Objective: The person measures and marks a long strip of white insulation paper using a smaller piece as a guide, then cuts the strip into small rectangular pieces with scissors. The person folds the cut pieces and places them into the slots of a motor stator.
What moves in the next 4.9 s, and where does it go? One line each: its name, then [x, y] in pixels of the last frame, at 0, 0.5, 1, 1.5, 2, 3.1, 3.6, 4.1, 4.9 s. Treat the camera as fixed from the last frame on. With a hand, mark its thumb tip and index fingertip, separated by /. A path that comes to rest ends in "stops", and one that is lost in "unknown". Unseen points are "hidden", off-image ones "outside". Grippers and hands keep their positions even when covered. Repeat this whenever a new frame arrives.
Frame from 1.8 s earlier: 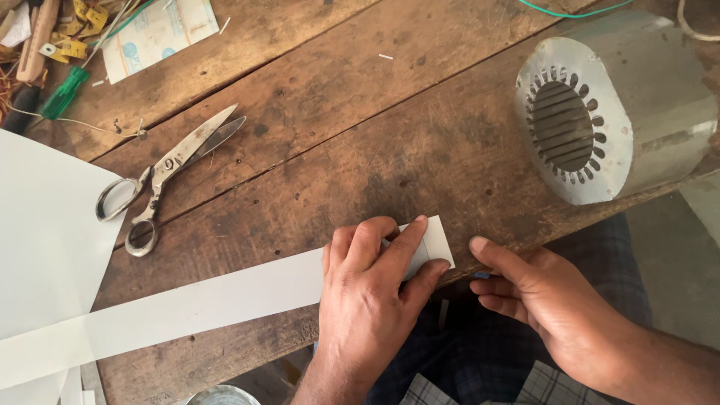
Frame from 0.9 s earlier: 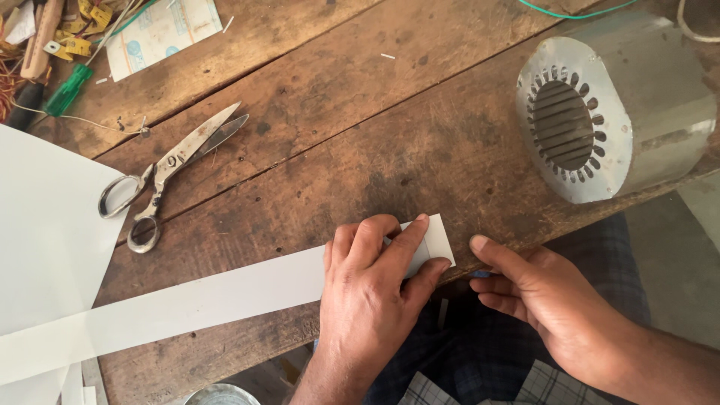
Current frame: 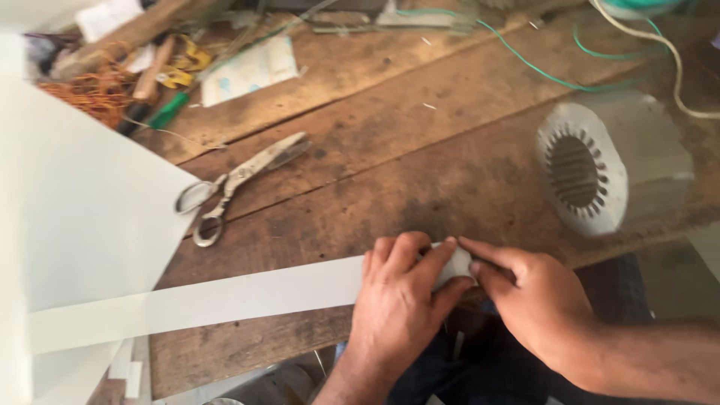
long white paper strip: [248, 297] [302, 272] [310, 262] [299, 263] hidden [300, 269] [300, 270] [271, 296] [241, 300]
small white paper guide piece: [461, 261] [475, 245] [482, 234] [477, 234] hidden [474, 237] [468, 242] [455, 265] [447, 266]
white pen with green end: hidden hidden hidden hidden hidden hidden hidden [52, 298] [398, 298]
large white paper sheet: [79, 214] [79, 214] [79, 214] outside outside outside [47, 235] stops
left hand: [464, 285]/[448, 239] [348, 283]/[333, 252] outside outside outside outside [22, 346]/[27, 343] [86, 313]/[44, 308] [425, 277]/[417, 255]
right hand: [471, 261]/[463, 240] [475, 253]/[476, 229] [471, 234]/[465, 211] [475, 231]/[471, 206] unknown

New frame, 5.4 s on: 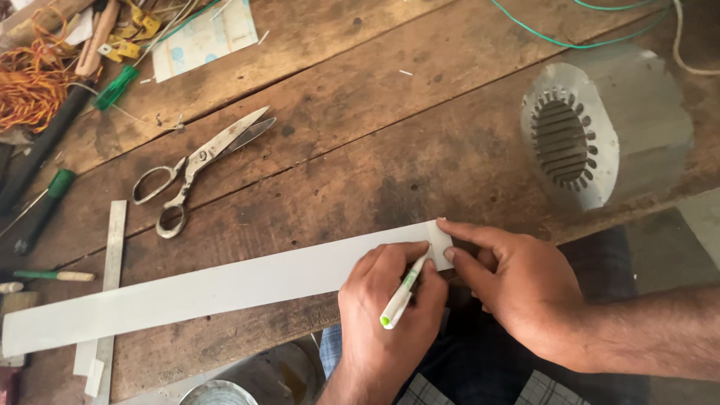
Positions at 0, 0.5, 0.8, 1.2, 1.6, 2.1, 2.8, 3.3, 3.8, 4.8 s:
long white paper strip: [231, 287] [233, 284] [233, 283] [234, 281] [235, 280] [235, 278] [236, 278] [237, 277] [231, 278] [205, 289]
small white paper guide piece: [440, 244] [442, 242] [441, 240] [442, 239] [441, 239] [442, 239] [444, 238] [444, 237] [446, 235] [416, 172]
white pen with green end: [405, 290] [407, 296] [400, 296] [408, 299] [408, 275] [416, 286] [411, 311] [420, 315] [417, 275] [421, 245]
left hand: [429, 258]/[417, 244] [433, 269]/[421, 263] [430, 267]/[417, 260] [435, 272]/[421, 279] [429, 250]/[418, 232] [435, 259]/[425, 247] [441, 275]/[427, 277] [442, 278]/[430, 262] [435, 250]/[423, 233] [410, 250]/[421, 198]
right hand: [451, 263]/[439, 231] [452, 260]/[442, 229] [450, 259]/[441, 226] [451, 257]/[441, 227] [450, 256]/[440, 225] [452, 257]/[441, 227] [453, 254]/[443, 223] [454, 254]/[443, 224] [454, 254]/[445, 223] [484, 228]/[485, 250]

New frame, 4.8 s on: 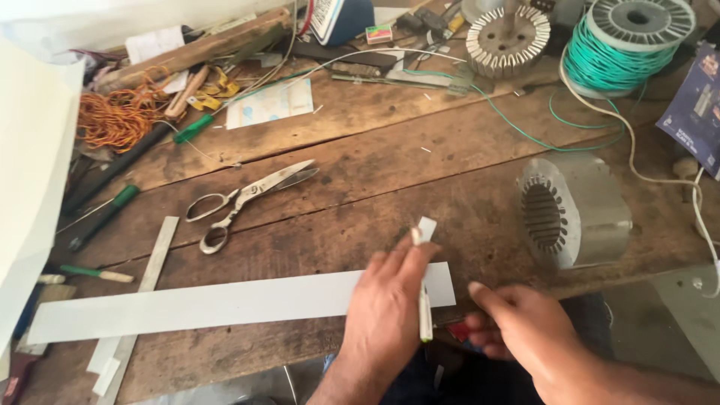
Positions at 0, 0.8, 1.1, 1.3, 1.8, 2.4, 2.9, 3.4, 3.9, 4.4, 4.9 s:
long white paper strip: [242, 301] [288, 300] [272, 269] [270, 260] [272, 257] [250, 269] [248, 255] [232, 265] [232, 267] stops
large metal scissors: [250, 194] [250, 194] [250, 194] [250, 194] [254, 189] [255, 159] [370, 375] [441, 369] [447, 372] stops
white pen with green end: [423, 292] [319, 314] [351, 255] [371, 219] [414, 141] stops
left hand: [414, 295]/[427, 253] [299, 306]/[311, 273] [11, 204]/[16, 174] [118, 198]/[125, 163] [259, 199]/[259, 184] [233, 185]/[228, 173] outside/[383, 404] outside outside outside outside
right hand: [477, 291]/[477, 312] [478, 311]/[469, 317] [473, 303]/[465, 305] [454, 301]/[445, 303] [442, 299]/[437, 304] [435, 320]/[433, 322] [441, 282]/[434, 293] [450, 286]/[440, 294] [453, 288]/[443, 300] [456, 290]/[446, 302] [458, 292]/[448, 303]

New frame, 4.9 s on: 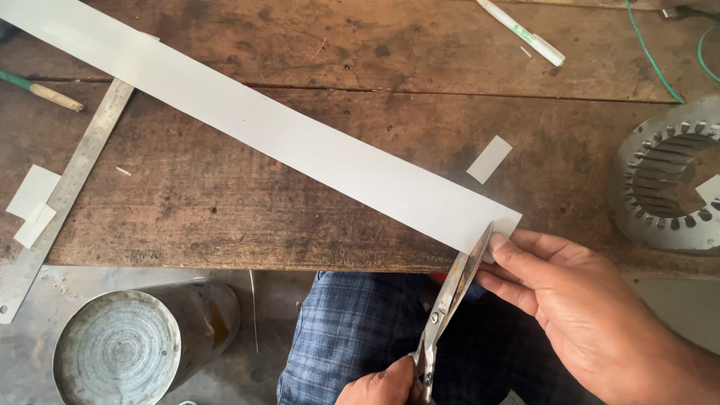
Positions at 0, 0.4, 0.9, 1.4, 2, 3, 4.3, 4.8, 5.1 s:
long white paper strip: [254, 121] [257, 120] [260, 124] [257, 120] [261, 120] [260, 122] [234, 96] stops
small white paper rectangle: hidden hidden hidden hidden hidden hidden [503, 250] [520, 229] [482, 234]
large metal scissors: [438, 316] [436, 318] [436, 320] [436, 324] [438, 319] [438, 319] [402, 224] [283, 143] [269, 116]
left hand: [409, 380]/[410, 366] [414, 369]/[408, 369] [416, 368]/[407, 364] [416, 361]/[409, 362] [419, 363]/[412, 363] [425, 366]/[414, 366] [375, 308]/[369, 239] [268, 212]/[250, 170] [332, 212]/[329, 181]
right hand: [506, 243]/[482, 251] [503, 242]/[480, 252] [503, 240]/[480, 247] [521, 228]/[494, 234] [518, 230]/[495, 243] [515, 236]/[490, 242] [535, 235]/[511, 249] [526, 224]/[503, 220] [490, 234]/[469, 240]

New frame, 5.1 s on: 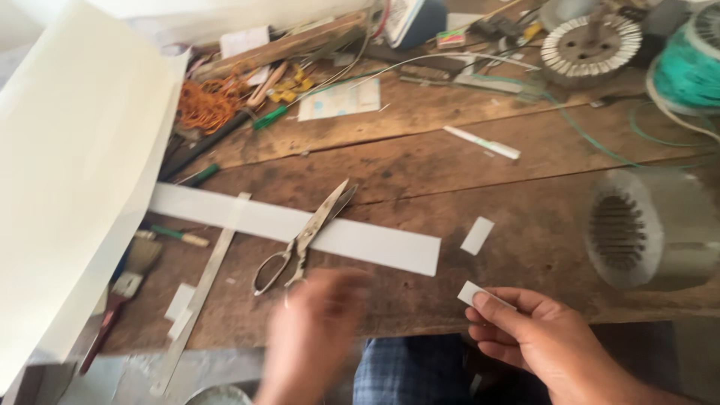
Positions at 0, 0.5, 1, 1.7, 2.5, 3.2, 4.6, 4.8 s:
small white paper rectangle: [481, 298] [474, 335] [482, 345] [485, 339] [489, 337] [491, 331] [492, 338] [491, 338]
left hand: [353, 294]/[349, 273] [449, 331]/[447, 328] [452, 336]/[455, 338] [460, 326]/[460, 328] [460, 326]/[458, 328] [459, 327]/[455, 327] [467, 324]/[465, 329] [466, 325]/[459, 327]
right hand: [485, 297]/[474, 304] [465, 327]/[457, 329] [469, 335]/[462, 337] [472, 328]/[465, 330] [471, 330]/[465, 333] [479, 324]/[470, 327] [478, 330]/[470, 334] [474, 332]/[466, 335]

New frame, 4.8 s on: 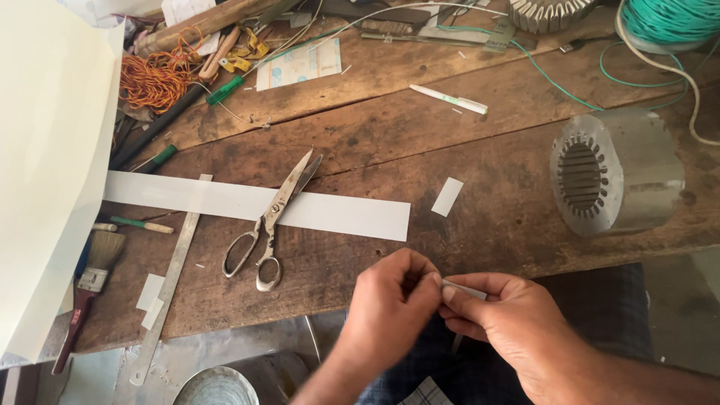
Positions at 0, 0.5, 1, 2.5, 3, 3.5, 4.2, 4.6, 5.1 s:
left hand: [437, 281]/[431, 283] [434, 281]/[430, 283] [426, 285]/[424, 287] [423, 289]/[426, 290] [431, 287]/[432, 291] [428, 287]/[431, 290] [429, 278]/[420, 277] stops

